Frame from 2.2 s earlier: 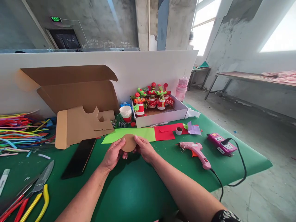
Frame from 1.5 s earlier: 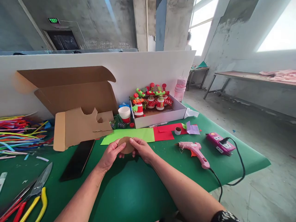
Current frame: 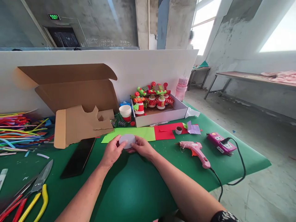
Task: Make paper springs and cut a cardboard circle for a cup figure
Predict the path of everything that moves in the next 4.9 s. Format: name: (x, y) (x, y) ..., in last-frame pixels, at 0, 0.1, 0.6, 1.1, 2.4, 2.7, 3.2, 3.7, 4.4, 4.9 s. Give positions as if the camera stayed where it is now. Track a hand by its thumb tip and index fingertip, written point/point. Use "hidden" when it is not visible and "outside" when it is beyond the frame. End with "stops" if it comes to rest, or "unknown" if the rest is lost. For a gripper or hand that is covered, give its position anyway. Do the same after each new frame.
cardboard circle: (127, 141) (127, 143) (130, 144) (128, 143) (129, 144) (129, 144) (129, 144) (128, 144) (129, 149) (127, 144)
left hand: (129, 141)/(124, 143) (130, 142)/(124, 145) (131, 144)/(129, 147) (131, 141)/(128, 143) (133, 143)/(129, 145) (132, 143)/(128, 146) (134, 143)/(129, 145) (129, 139)/(126, 143) (132, 148)/(128, 149) (130, 143)/(126, 144)
right hand: (126, 143)/(128, 141) (126, 143)/(131, 143) (127, 143)/(134, 145) (126, 143)/(132, 143) (131, 145)/(134, 145) (131, 145)/(133, 144) (129, 145)/(133, 144) (127, 143)/(129, 145) (127, 148)/(129, 148) (127, 141)/(131, 145)

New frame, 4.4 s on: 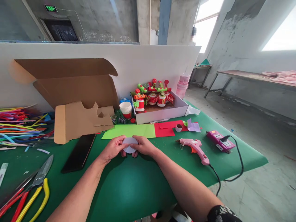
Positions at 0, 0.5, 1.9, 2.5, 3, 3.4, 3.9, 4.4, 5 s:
cardboard circle: (130, 145) (128, 140) (136, 152) (139, 154) (141, 156) stops
left hand: (133, 144)/(129, 145) (131, 139)/(127, 140) (133, 149)/(132, 150) (155, 166)/(154, 145) (151, 161)/(153, 144) (135, 143)/(135, 148) (135, 138)/(137, 140) (123, 143)/(122, 146) (123, 141)/(124, 144)
right hand: (128, 144)/(130, 144) (128, 138)/(132, 142) (153, 118)/(149, 123) (163, 117)/(156, 121) (158, 119)/(152, 123) (150, 123)/(148, 128) (150, 123)/(148, 128) (147, 126)/(145, 131) (145, 128)/(143, 133)

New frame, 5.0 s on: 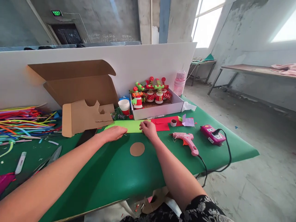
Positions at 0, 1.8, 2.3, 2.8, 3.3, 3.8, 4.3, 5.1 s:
cut cardboard scrap: (86, 118) (79, 111) (77, 99) (81, 100) (85, 102) stops
light green paper strip: (127, 126) (127, 126) (127, 126) (127, 126) (127, 126) (127, 126) (128, 123) (126, 114)
left hand: (121, 134)/(122, 137) (65, 109)/(57, 117) (68, 109)/(63, 107) unknown
right hand: (142, 123)/(140, 127) (138, 126)/(136, 130) (137, 127)/(135, 132) (136, 128)/(135, 132) (136, 128)/(135, 132) (137, 124)/(135, 128) (140, 126)/(138, 126) (145, 120)/(142, 121)

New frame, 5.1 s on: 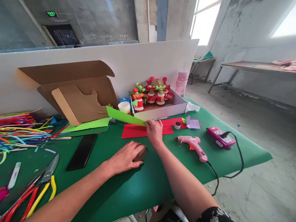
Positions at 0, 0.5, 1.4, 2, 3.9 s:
light green paper sheet: (89, 125) (89, 125) (88, 123) (90, 124) (98, 122)
dark green paper sheet: (88, 131) (89, 130) (90, 128) (85, 132) (94, 126)
dark green paper spring: (122, 120) (122, 120) (124, 123) (126, 125) (130, 126)
left hand: (139, 159)/(146, 149) (103, 131)/(103, 123) (103, 126)/(101, 123) (116, 128)/(118, 119) (99, 122)/(96, 125)

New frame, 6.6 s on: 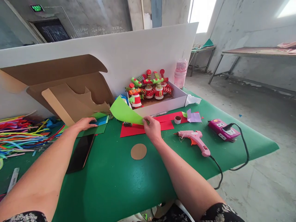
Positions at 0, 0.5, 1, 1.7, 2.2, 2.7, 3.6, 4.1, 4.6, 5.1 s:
blue paper strip: hidden (99, 122) (99, 122) (101, 121) (102, 120) (102, 121) (98, 121) (96, 122) (93, 123) (92, 121)

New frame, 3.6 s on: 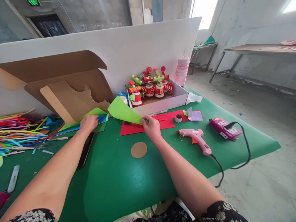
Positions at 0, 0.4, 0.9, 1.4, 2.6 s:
light green paper strip: (124, 112) (124, 112) (120, 112) (123, 109) (138, 113)
blue paper strip: (99, 120) (96, 120) (93, 122) (92, 119) hidden
right hand: (143, 120)/(141, 121) (143, 120)/(140, 121) (143, 121)/(140, 121) (144, 119)/(142, 120) (148, 114)/(145, 115)

